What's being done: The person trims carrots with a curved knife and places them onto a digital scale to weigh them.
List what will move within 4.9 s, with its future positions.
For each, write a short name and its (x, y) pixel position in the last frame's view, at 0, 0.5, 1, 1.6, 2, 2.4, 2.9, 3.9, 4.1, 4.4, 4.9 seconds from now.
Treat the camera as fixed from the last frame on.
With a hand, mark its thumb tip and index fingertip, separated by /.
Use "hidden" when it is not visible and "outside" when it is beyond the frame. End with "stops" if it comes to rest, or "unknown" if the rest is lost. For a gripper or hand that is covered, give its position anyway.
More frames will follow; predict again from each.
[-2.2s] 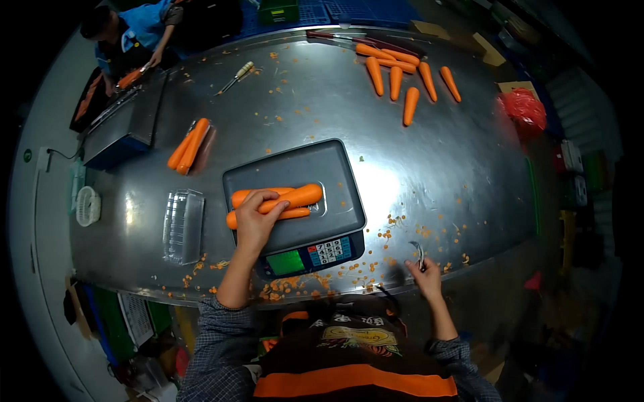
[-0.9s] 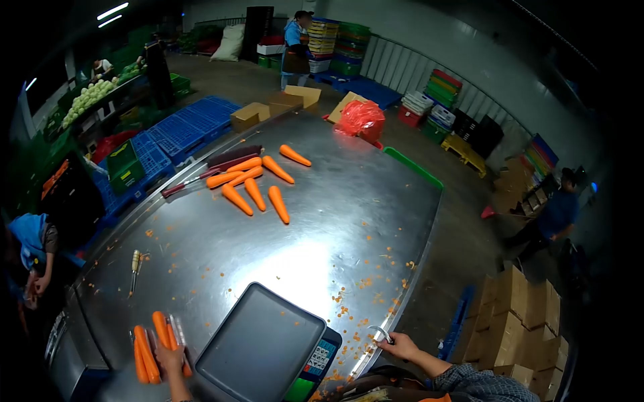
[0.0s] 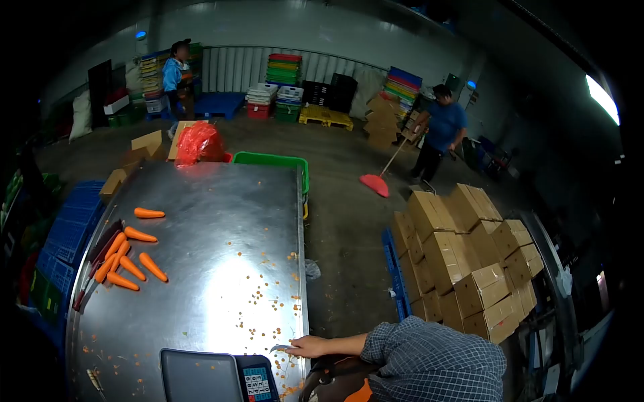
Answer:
curved knife: (289, 349) (278, 310) (270, 275) (237, 229) (223, 231) (224, 231) (201, 205) (232, 225) (238, 233) (263, 250) (218, 296)
carrot: (153, 266) (153, 266) (153, 266) (153, 266) (152, 265) (139, 238) (194, 232) (218, 240) (222, 243) (204, 279) (191, 375)
long carrot: (140, 235) (140, 235) (140, 235) (140, 235) (140, 235) (140, 235) (195, 225) (211, 231) (214, 233) (198, 265) (191, 328)

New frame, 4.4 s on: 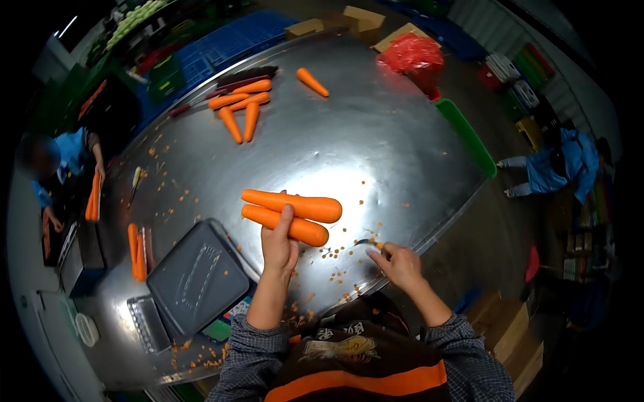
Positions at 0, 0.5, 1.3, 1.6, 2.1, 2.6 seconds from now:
curved knife: (376, 245) (277, 260) (241, 256) (224, 250) (226, 236) (347, 260)
carrot: (286, 225) (189, 286) (192, 290) (191, 294) (190, 301) (190, 301)
long carrot: (294, 205) (226, 257) (200, 264) (191, 270) (182, 283) (182, 283)
left hand: (290, 208)/(284, 195) (190, 273)/(188, 262) (202, 302)/(186, 286) (202, 307)/(187, 297) (159, 324)/(157, 324) (137, 314)/(131, 312)
right hand: (373, 255)/(381, 252) (255, 273)/(252, 242) (225, 272)/(223, 246) (203, 259)/(213, 252) (216, 252)/(233, 244) (345, 244)/(341, 261)

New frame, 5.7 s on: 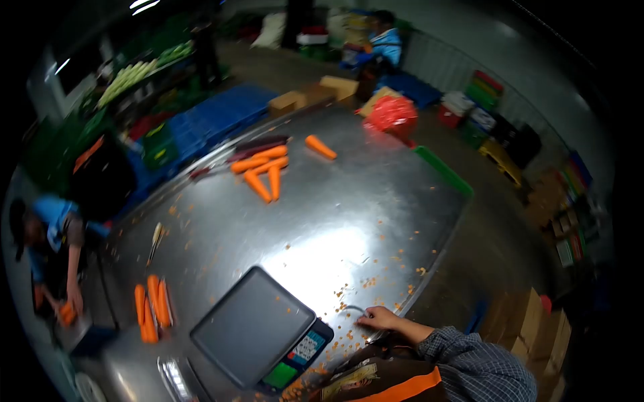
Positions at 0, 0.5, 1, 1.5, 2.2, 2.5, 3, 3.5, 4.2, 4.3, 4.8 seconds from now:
curved knife: hidden (376, 255) (335, 146) (295, 137) (285, 146) (310, 168) (341, 209) (339, 259) (391, 250) (394, 248) (385, 271)
carrot: (321, 147) (321, 147) (320, 146) (281, 138) (275, 149) (301, 170) (326, 205) (329, 212) stops
long carrot: (258, 186) (258, 186) (258, 186) (258, 186) (279, 202) (298, 223) (318, 253) (317, 250) (371, 268) (364, 274) (362, 279)
carrot: (275, 182) (275, 182) (275, 182) (275, 182) (275, 182) (316, 201) (323, 240) stops
carrot: (249, 164) (249, 164) (249, 164) (252, 164) (273, 170) (287, 191) (288, 219) (295, 234) (360, 279) (355, 285) (361, 296)
carrot: (271, 165) (271, 165) (271, 165) (271, 165) (271, 165) (309, 192) (327, 231) stops
carrot: (271, 153) (271, 153) (271, 153) (271, 153) (275, 158) (293, 177) (316, 218) stops
clear plastic tray: (181, 380) (252, 332) hidden hidden hidden hidden (271, 338) stops

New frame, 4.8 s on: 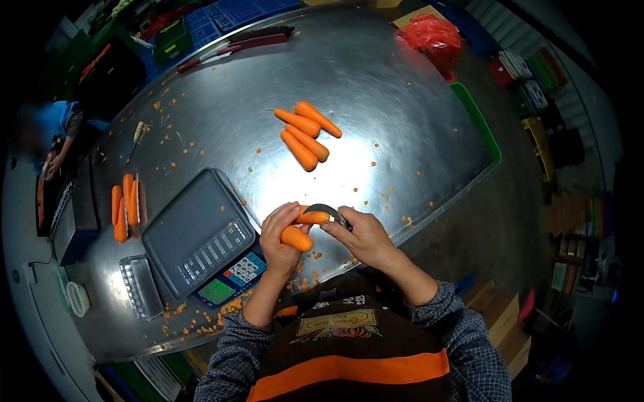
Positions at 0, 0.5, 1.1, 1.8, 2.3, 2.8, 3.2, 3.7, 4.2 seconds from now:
curved knife: (336, 216) (331, 235) (341, 244) (233, 219) (231, 216) (279, 213) (303, 222) (310, 234) (299, 243)
long carrot: (310, 215) (305, 209) (280, 204) (203, 240) (194, 247) (195, 246) (147, 200) (135, 188) (117, 190)
carrot: (296, 238) (295, 237) (257, 222) (198, 267) (182, 273) (188, 266) (149, 215) (138, 198) (120, 203)
clear plastic tray: (212, 253) (212, 253) (212, 253) (212, 253) (212, 253) (206, 250) (156, 204) (140, 192) (120, 197)
left hand: (309, 225)/(298, 210) (306, 220)/(295, 206) (281, 211)/(270, 198) (217, 272)/(193, 261) (154, 279)/(148, 280) (198, 277)/(176, 243) (153, 229)/(137, 214) (135, 204)/(125, 202) (116, 270)/(117, 269)
right hand: (324, 226)/(340, 229) (319, 247)/(335, 244) (335, 251)/(345, 249) (227, 244)/(222, 217) (223, 233)/(222, 216) (259, 214)/(263, 207) (286, 216)/(289, 212) (297, 220)/(299, 216) (287, 228)/(291, 226)

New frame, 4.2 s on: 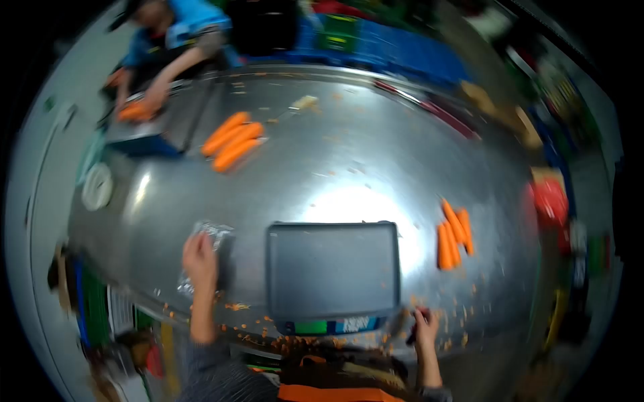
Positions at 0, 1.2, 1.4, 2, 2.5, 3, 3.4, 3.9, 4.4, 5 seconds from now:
curved knife: (417, 326) (464, 258) (476, 287) (490, 250) (469, 240) (473, 293) (494, 294) (488, 308) (479, 327) (463, 330)
carrot: (466, 230) (466, 230) (466, 230) (477, 231) (445, 298) (447, 296) (472, 299) (479, 310) (478, 323) (420, 339)
carrot: (444, 246) (444, 246) (444, 246) (444, 246) (444, 246) (453, 291) (473, 289) (479, 292) (480, 300) (432, 311)
carrot: (453, 244) (454, 244) (462, 277) (410, 258) (411, 264) stops
clear plastic tray: (205, 257) (330, 281) stops
left hand: (207, 237)/(205, 234) (422, 297)/(420, 279) (462, 284)/(454, 277) (420, 270)/(403, 263) (460, 290)/(452, 282) (460, 283)/(452, 274) (480, 298)/(485, 284) (482, 307)/(496, 295) (483, 313)/(496, 304) (437, 326)/(439, 305)
right hand: (416, 309)/(416, 308) (457, 263)/(458, 263) (468, 285)/(462, 283) (483, 246)/(484, 244) (462, 248)/(462, 252) (466, 301)/(460, 294) (494, 296)/(488, 301) (487, 313)/(483, 319) (474, 334)/(475, 331) (456, 337)/(460, 338)

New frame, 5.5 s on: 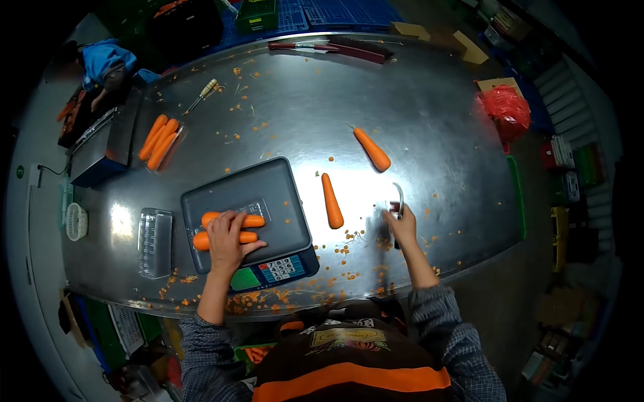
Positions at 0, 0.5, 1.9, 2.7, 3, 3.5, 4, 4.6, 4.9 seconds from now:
curved knife: (399, 209) (386, 155) (414, 257) (417, 235) (411, 241) (424, 247) (414, 248) (409, 248) (401, 250)
carrot: (233, 220) (231, 212) (220, 208) stops
carrot: (332, 201) (332, 201) (336, 201) (371, 214) (377, 236) (364, 254) (357, 260) (419, 275) (419, 275)
carrot: (372, 149) (370, 149) (395, 240) (411, 224) (409, 226) (403, 232) (392, 234) (386, 242) (386, 247)
left hand: (264, 245)/(246, 214) (234, 238)/(210, 199) (352, 235)/(343, 219) (366, 214)/(363, 194) (370, 232)/(367, 211) (354, 234)/(360, 236) (360, 253)/(351, 249) (386, 251)/(392, 232) (382, 252)/(392, 234)
right hand: (384, 212)/(391, 207) (372, 164)/(386, 157) (393, 260)/(402, 252) (409, 228)/(406, 236) (405, 232)/(398, 242) (410, 243)/(413, 244) (398, 250)/(402, 244) (399, 255)/(406, 261) (392, 257)/(402, 263)

